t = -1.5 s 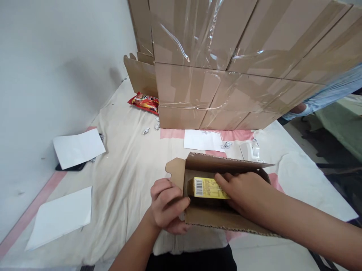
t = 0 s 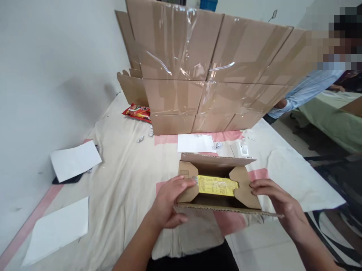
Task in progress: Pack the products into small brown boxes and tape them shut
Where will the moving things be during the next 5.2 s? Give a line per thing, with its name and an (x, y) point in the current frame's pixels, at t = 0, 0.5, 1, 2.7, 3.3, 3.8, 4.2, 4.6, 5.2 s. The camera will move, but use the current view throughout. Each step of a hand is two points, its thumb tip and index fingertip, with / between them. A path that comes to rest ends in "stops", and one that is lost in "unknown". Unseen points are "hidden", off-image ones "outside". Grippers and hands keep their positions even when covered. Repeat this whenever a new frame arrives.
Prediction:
small brown cardboard box: (216, 187) (210, 179) (204, 171) (188, 166) (191, 171) (191, 171) (191, 171) (197, 168) (196, 158)
left hand: (188, 224)/(189, 187) (180, 181)/(177, 161) (181, 175)/(185, 164) unknown
right hand: (286, 202)/(254, 194) (248, 181)/(247, 164) (246, 168)/(231, 164) (246, 164)/(229, 157) (258, 162)/(248, 149) (257, 151)/(252, 152) (258, 150)/(253, 153) (257, 150)/(252, 152) (259, 152)/(254, 154)

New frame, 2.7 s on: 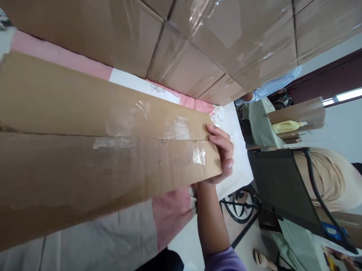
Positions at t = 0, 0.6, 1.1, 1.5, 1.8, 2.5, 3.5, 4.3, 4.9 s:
small brown cardboard box: (107, 147) (117, 159) (117, 159) (117, 159) (132, 155) (132, 132) stops
white tape dispenser: (213, 131) (213, 131) (213, 131) (213, 131) (213, 131) (213, 131) (211, 134) (208, 137) (209, 139)
right hand: (232, 162)/(206, 142) (248, 160)/(239, 135) (230, 136)/(222, 135) (232, 136)/(223, 138) (231, 136)/(223, 136) (231, 138)/(224, 139) (223, 137)/(214, 141) (218, 139)/(216, 144) (220, 151)/(217, 154)

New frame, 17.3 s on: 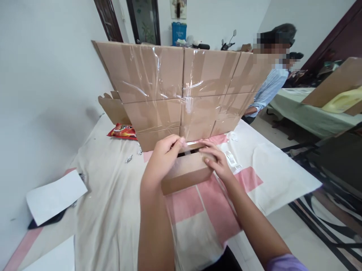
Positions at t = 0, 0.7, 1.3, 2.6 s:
strip of clear tape: (184, 145) (208, 163) (202, 160) (199, 158)
left hand: (185, 139)/(185, 151) (205, 157)/(206, 158) (200, 156)/(201, 155) (195, 147)/(195, 142)

